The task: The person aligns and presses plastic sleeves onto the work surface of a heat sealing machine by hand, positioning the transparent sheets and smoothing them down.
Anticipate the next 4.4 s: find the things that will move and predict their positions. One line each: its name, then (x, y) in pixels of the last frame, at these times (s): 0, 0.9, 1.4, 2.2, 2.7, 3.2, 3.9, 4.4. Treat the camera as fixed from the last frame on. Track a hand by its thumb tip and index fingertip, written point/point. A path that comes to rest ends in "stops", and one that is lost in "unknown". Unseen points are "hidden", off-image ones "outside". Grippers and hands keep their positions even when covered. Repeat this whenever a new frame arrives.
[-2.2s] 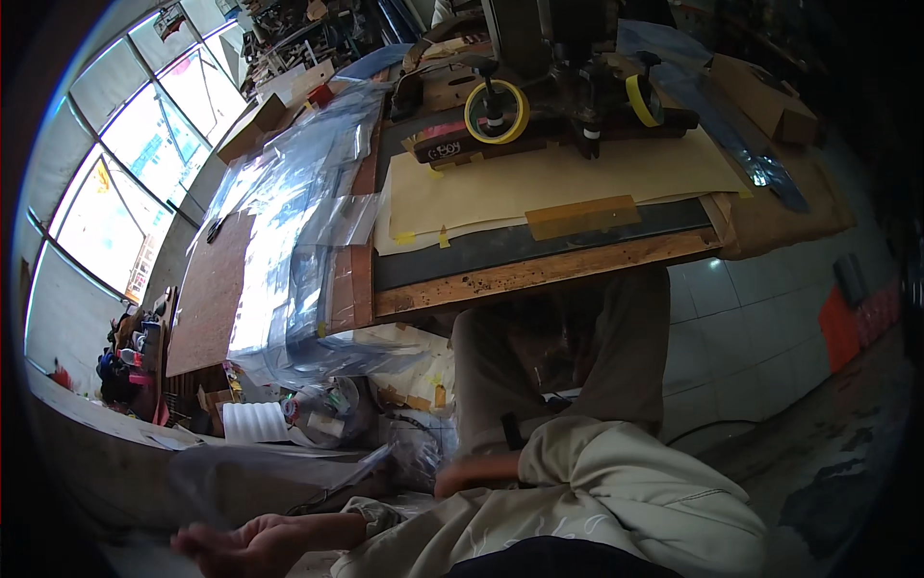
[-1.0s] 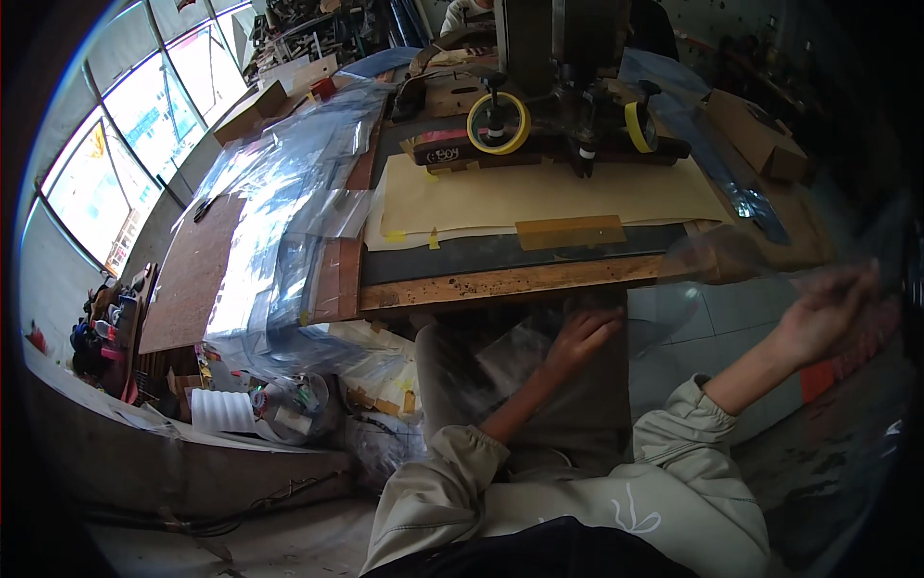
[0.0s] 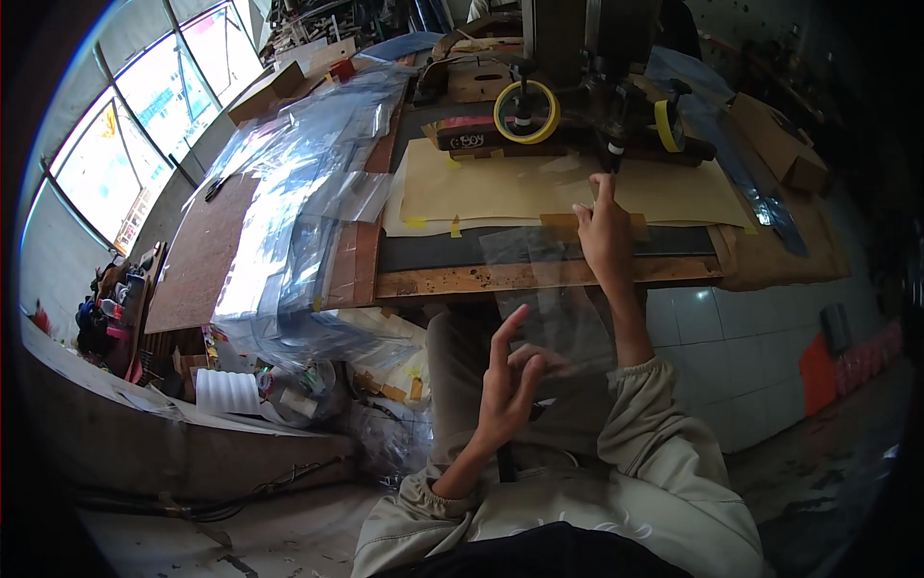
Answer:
left hand: (547, 365)/(512, 310) (557, 329)/(551, 293) (557, 323)/(553, 293) (552, 328)/(550, 305) stops
right hand: (578, 202)/(591, 194) (527, 217)/(559, 181) (527, 214)/(558, 180) (548, 208)/(553, 199) (554, 213)/(555, 206) stops

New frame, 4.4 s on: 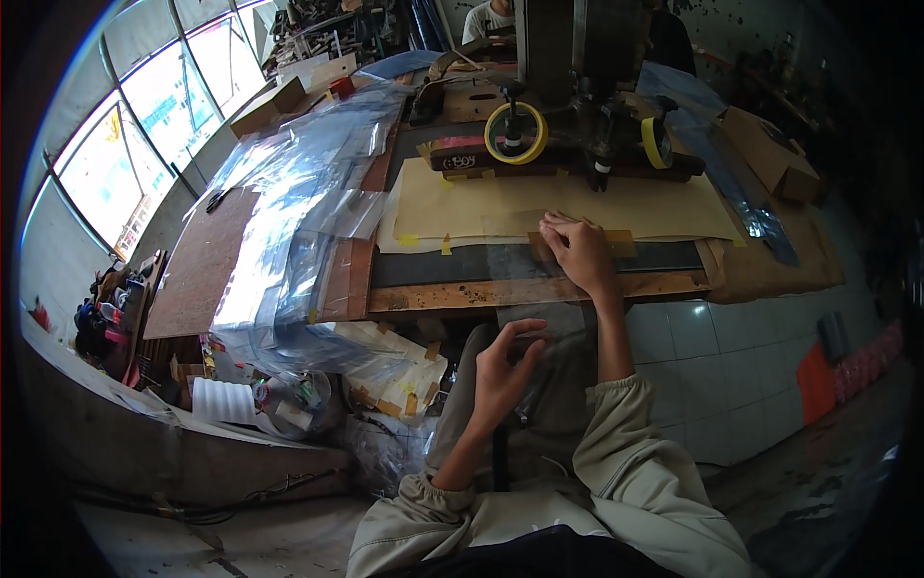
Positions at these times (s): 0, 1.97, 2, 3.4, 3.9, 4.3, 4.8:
right hand: (544, 229)/(544, 224) (558, 221)/(543, 201) (556, 229)/(543, 209) (537, 208)/(526, 178) (537, 239)/(536, 219) (522, 218)/(530, 198) (531, 207)/(536, 186)

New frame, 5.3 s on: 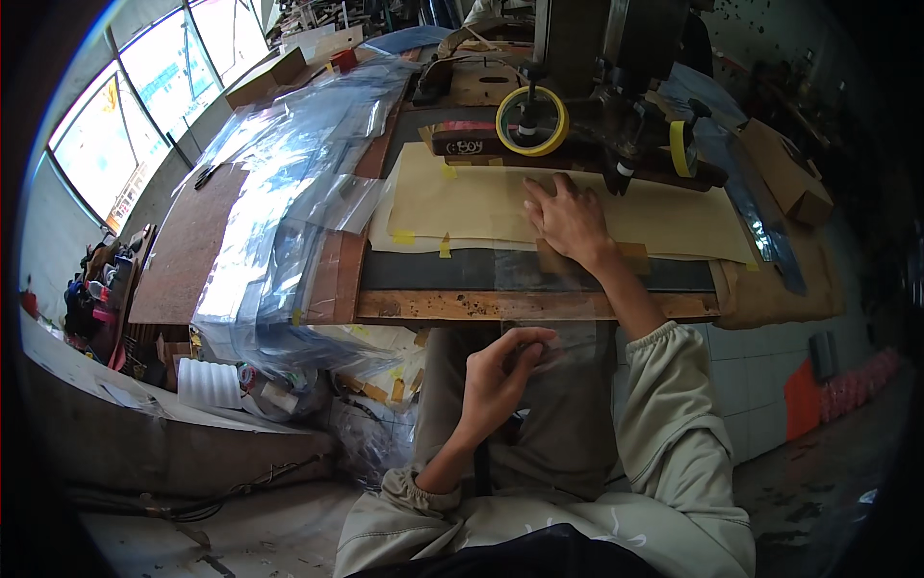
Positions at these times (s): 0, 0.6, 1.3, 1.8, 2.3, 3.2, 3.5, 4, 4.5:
clear plastic sleeve: (549, 296) (543, 297) (535, 297) (534, 295) (534, 296) (534, 305) (536, 295) (532, 289) (528, 287)
left hand: (536, 350)/(545, 335) (533, 368)/(543, 355) (531, 366)/(540, 355) (531, 364)/(542, 350) (536, 362)/(544, 352) (532, 364)/(538, 350) (531, 363)/(537, 352) (529, 348)/(539, 334) (528, 324)/(538, 308)
right hand: (530, 206)/(533, 182) (534, 211)/(546, 192) (517, 227)/(546, 199) (520, 222)/(544, 193) (521, 220)/(544, 192) unknown

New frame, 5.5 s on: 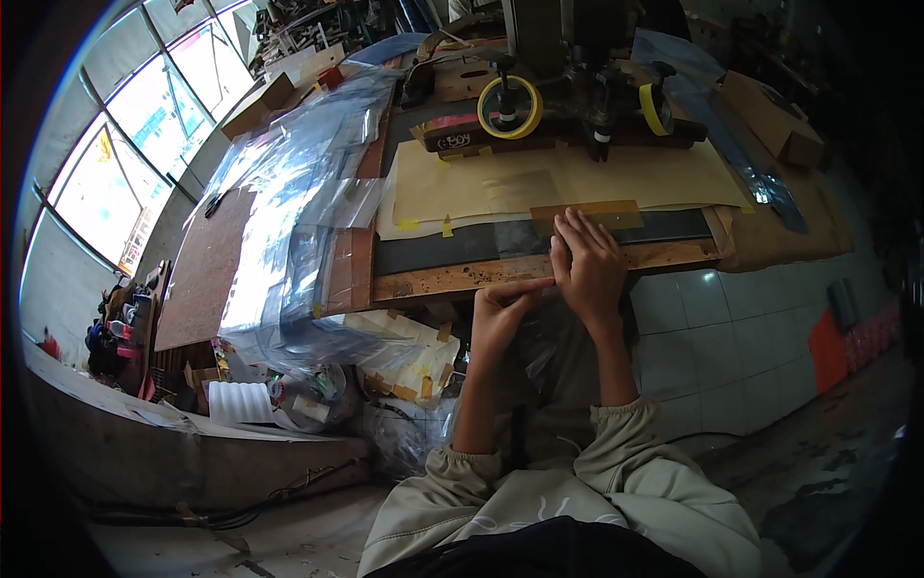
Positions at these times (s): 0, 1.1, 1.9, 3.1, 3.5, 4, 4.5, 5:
clear plastic sleeve: (531, 257) (531, 259) (531, 258) (557, 334) (554, 327) (559, 321) (559, 311) (563, 284)

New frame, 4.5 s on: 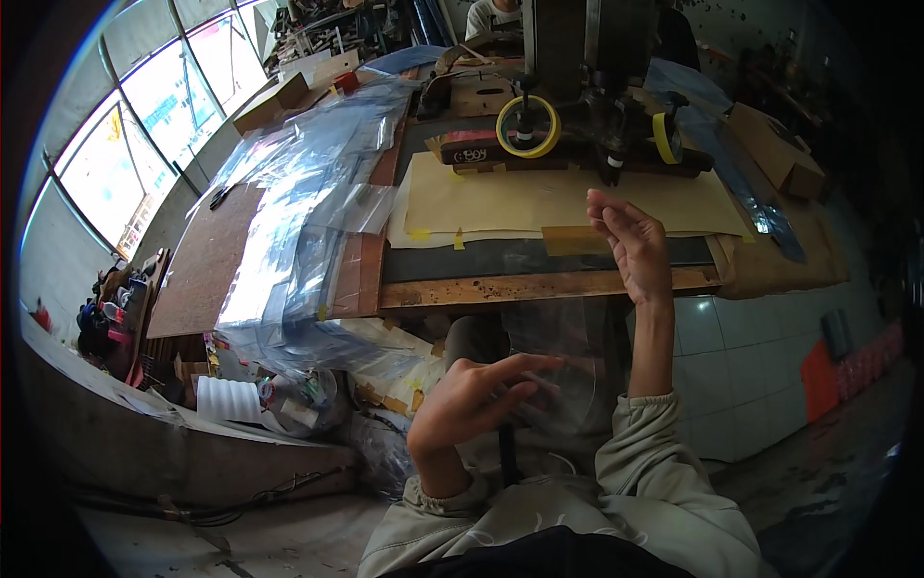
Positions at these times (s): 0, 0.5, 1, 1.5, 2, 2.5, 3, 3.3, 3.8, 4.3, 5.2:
clear plastic sleeve: (566, 329) (571, 303) (567, 293) (549, 340) (560, 332) (558, 336) (559, 334) stops
left hand: (531, 387)/(557, 358) (527, 395)/(548, 369) (508, 363)/(525, 338) (499, 358)/(500, 309) (536, 356)/(525, 294) (533, 360)/(527, 294) (532, 359)/(528, 293) (532, 361)/(527, 295) (532, 359)/(527, 293) (533, 359)/(527, 292) (543, 352)/(522, 277)
right hand: (609, 208)/(595, 192) (621, 184)/(618, 163) (646, 172)/(632, 140) (697, 405)/(658, 410) (549, 245)/(557, 208) (551, 242)/(547, 222) (551, 241)/(549, 224) (552, 243)/(549, 220) (552, 242)/(555, 227) (553, 243)/(556, 231) (551, 245)/(550, 227)

